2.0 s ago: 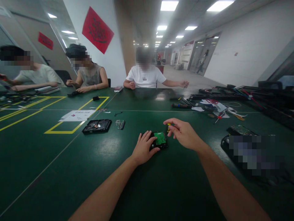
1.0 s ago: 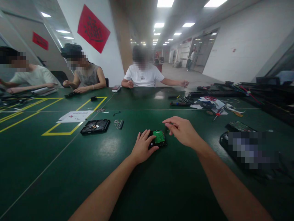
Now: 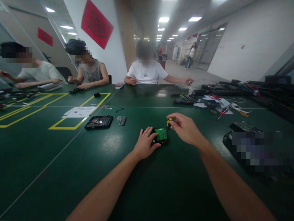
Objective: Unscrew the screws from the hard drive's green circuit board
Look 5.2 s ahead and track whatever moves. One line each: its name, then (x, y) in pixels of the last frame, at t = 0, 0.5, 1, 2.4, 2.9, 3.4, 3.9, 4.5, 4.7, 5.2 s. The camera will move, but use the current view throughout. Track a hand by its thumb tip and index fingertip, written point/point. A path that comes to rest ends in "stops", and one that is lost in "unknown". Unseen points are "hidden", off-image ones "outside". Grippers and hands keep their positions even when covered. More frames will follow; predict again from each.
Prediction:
right hand: (170, 122)/(166, 118) (171, 119)/(169, 118) (169, 121)/(167, 119) (168, 121)/(172, 122) (169, 122)/(164, 119) (168, 123)/(168, 120) (169, 122)/(166, 119) (169, 122)/(165, 120) (169, 122)/(164, 121) (168, 122)/(169, 120)

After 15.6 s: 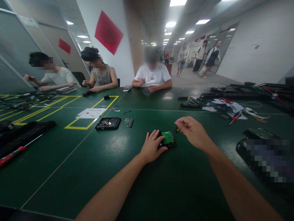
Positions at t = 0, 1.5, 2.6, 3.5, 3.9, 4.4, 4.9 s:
right hand: (177, 123)/(176, 123) (180, 124)/(177, 120) (179, 125)/(176, 121) (179, 125)/(177, 123) (178, 124)/(177, 124) (176, 127)/(178, 129) (176, 132)/(171, 131)

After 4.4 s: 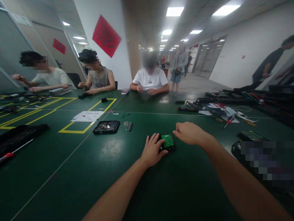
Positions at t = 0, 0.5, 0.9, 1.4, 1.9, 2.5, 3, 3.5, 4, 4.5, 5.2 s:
right hand: (176, 131)/(179, 133) (176, 135)/(172, 134) (179, 135)/(177, 134) (177, 128)/(180, 130) (176, 135)/(172, 135) (175, 133)/(172, 130) (173, 132)/(169, 128) (176, 133)/(173, 133) (175, 132)/(172, 130) (175, 126)/(179, 127) (177, 130)/(177, 130)

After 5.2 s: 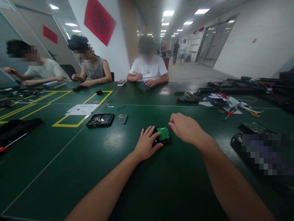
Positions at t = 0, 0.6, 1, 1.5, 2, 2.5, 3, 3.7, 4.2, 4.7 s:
right hand: (171, 122)/(172, 123) (172, 125)/(173, 123) (175, 128)/(171, 126) (173, 127)/(172, 125) (172, 123)/(174, 122) (172, 123)/(174, 124) (172, 127)/(173, 126) stops

